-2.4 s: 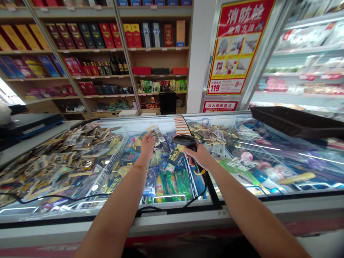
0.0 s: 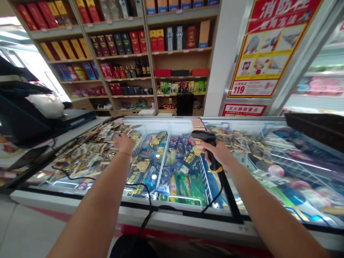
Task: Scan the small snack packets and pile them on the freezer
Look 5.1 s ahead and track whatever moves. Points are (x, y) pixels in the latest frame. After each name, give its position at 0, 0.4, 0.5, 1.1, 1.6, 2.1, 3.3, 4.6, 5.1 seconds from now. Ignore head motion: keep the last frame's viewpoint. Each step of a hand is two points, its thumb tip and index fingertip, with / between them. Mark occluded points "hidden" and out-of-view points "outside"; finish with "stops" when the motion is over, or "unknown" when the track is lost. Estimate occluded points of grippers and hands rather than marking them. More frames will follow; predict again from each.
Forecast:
black and yellow corded barcode scanner: (209, 142) (208, 145) (209, 145) (211, 148) (210, 148) (208, 148) (222, 146) (219, 140) (199, 145)
small gold-edged snack packet: hidden hidden (131, 137) (163, 141) (169, 136) (175, 139) (177, 136) hidden hidden
right hand: (200, 143)/(204, 149) (199, 147)/(202, 150) (199, 147)/(202, 150) (202, 150)/(207, 155) (201, 152)/(206, 157) (202, 154)/(203, 157) (214, 147)/(218, 152) (210, 141)/(212, 145) (191, 147)/(195, 150)

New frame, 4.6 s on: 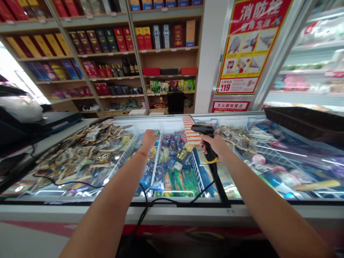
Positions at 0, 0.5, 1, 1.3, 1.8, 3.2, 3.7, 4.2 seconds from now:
black and yellow corded barcode scanner: (207, 135) (190, 140) (192, 142) (191, 143) (190, 143) (217, 136) (275, 140) (233, 137)
small gold-edged snack packet: hidden hidden hidden (158, 140) (160, 139) (166, 137) (218, 127) hidden
right hand: (199, 137)/(201, 140) (182, 143)/(186, 145) (185, 145)/(188, 148) (183, 147)/(188, 151) (183, 148)/(189, 153) (208, 137)/(211, 140) (262, 140)/(267, 144) (225, 137)/(227, 142)

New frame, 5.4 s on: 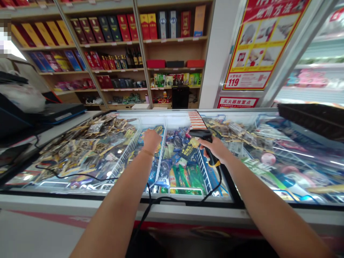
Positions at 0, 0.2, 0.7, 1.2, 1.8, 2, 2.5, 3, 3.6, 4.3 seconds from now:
small gold-edged snack packet: hidden (168, 136) (165, 135) (169, 132) (173, 134) (170, 134) (171, 133) (168, 132) (167, 127) (167, 127)

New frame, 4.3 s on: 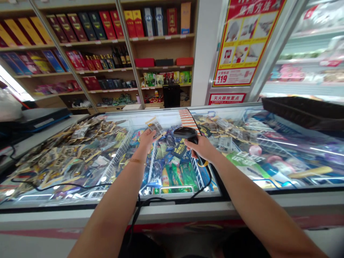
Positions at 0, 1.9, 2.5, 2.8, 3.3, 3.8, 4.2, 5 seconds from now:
small gold-edged snack packet: hidden hidden (115, 136) (120, 135) (161, 132) (160, 133) (157, 128) (157, 127)
left hand: (159, 130)/(156, 132) (101, 143)/(84, 138) (126, 140)/(124, 136) (129, 135)/(132, 135) (161, 131)/(152, 127) (161, 137)/(158, 129) (161, 132)/(157, 129) (160, 131)/(157, 129)
right hand: (183, 144)/(189, 147) (181, 137)/(186, 141) (184, 139)/(190, 143) (186, 139)/(191, 143) (188, 138)/(193, 143) (187, 141)/(191, 144) (185, 144)/(192, 148) (185, 144)/(191, 147)

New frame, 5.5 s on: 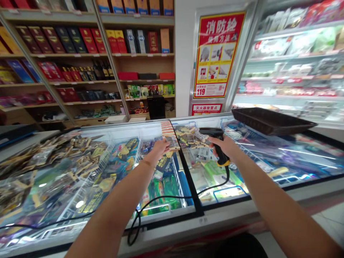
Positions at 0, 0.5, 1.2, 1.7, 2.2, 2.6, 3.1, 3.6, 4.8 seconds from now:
black and yellow corded barcode scanner: (216, 138) (218, 141) (156, 147) (160, 150) (159, 152) (157, 154) (156, 153) (154, 155) (199, 140)
small gold-edged snack packet: (171, 143) (181, 142) hidden hidden hidden hidden hidden hidden hidden
small gold-edged snack packet: hidden hidden (91, 163) (96, 143) (135, 144) (134, 145) (132, 144) (130, 145) hidden
left hand: (173, 143)/(170, 142) (178, 142)/(176, 141) (95, 160)/(83, 160) (106, 144)/(106, 142) (134, 148)/(134, 146) (135, 148)/(134, 147) (134, 149)/(133, 147) (131, 149)/(130, 147) (153, 142)/(150, 138)
right hand: (207, 139)/(211, 143) (210, 142)/(214, 147) (150, 150)/(154, 153) (152, 154)/(157, 156) (154, 159)/(159, 162) (153, 161)/(157, 163) (151, 161)/(157, 161) (149, 164)/(155, 164) (193, 142)/(195, 147)

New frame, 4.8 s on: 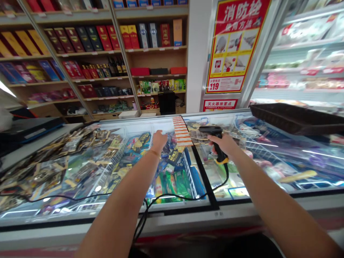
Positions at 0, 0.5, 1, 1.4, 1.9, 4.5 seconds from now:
black and yellow corded barcode scanner: (215, 135) (179, 145) (184, 146) (179, 148) (178, 149) (184, 140)
left hand: (166, 136)/(163, 132) (116, 156)/(117, 154) (147, 140)/(146, 140) (148, 141)/(145, 143) (149, 141)/(147, 142) (131, 151)/(127, 147)
right hand: (208, 137)/(211, 142) (172, 147)/(176, 149) (177, 151)/(183, 155) (174, 156)/(179, 158) (174, 158)/(180, 162) (177, 140)/(181, 143)

